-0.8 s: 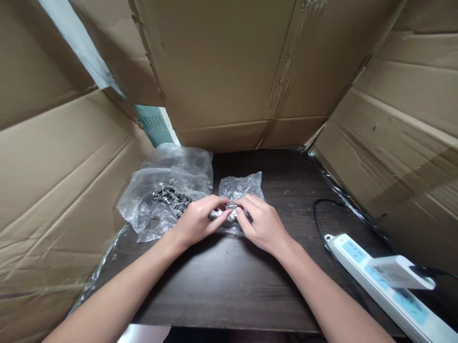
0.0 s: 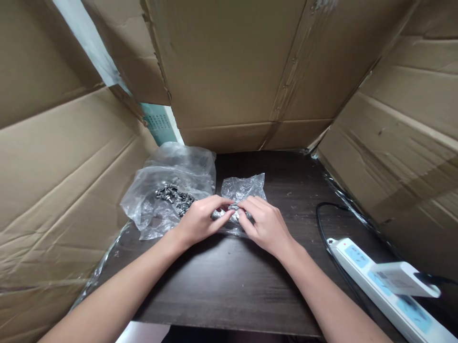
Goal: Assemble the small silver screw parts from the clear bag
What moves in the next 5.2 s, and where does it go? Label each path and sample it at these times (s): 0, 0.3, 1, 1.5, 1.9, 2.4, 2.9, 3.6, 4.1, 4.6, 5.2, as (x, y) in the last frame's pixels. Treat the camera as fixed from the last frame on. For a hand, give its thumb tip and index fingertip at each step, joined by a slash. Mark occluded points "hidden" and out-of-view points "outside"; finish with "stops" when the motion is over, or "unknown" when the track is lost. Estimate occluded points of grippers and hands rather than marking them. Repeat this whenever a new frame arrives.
left hand: (233, 213)/(234, 205) (232, 212)/(235, 204) (232, 212)/(235, 205) (231, 212)/(235, 207) (230, 214)/(231, 210) (229, 216)/(228, 216) (228, 216)/(229, 215) (231, 217)/(233, 212) (232, 216)/(232, 212) (232, 213)/(234, 207) (232, 209)/(233, 202)
right hand: (241, 209)/(237, 214) (241, 208)/(238, 214) (243, 209)/(238, 214) (241, 210)/(238, 216) (240, 214)/(237, 218) (237, 215)/(237, 224) (238, 215)/(236, 222) (241, 212)/(243, 222) (240, 212)/(243, 223) (242, 210)/(238, 215) (242, 212)/(236, 210)

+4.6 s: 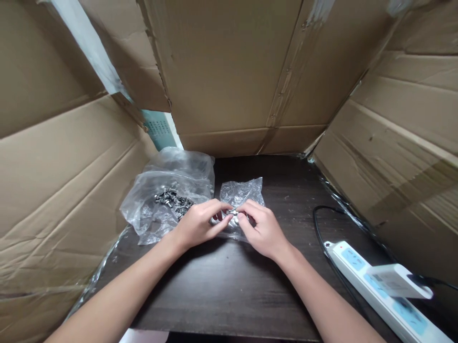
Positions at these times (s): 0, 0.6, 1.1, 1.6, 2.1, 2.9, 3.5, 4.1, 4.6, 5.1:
right hand: (240, 214)/(236, 219) (240, 216)/(234, 214) (242, 215)/(232, 208) (241, 215)/(232, 206) (239, 214)/(231, 206) (242, 214)/(231, 205) (245, 217)/(230, 211) (243, 215)/(232, 205) (237, 209)/(233, 214) (237, 207)/(240, 222)

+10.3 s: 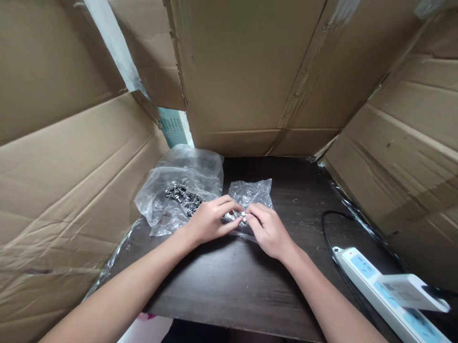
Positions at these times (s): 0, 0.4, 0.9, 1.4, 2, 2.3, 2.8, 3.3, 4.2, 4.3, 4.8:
right hand: (247, 213)/(251, 224) (245, 213)/(245, 220) (245, 212)/(245, 222) (245, 213)/(243, 218) (245, 211)/(243, 219) (246, 211)/(245, 222) (245, 210)/(241, 218) (245, 210)/(244, 220) (247, 210)/(247, 221) (246, 211)/(248, 222) (245, 211)/(244, 218)

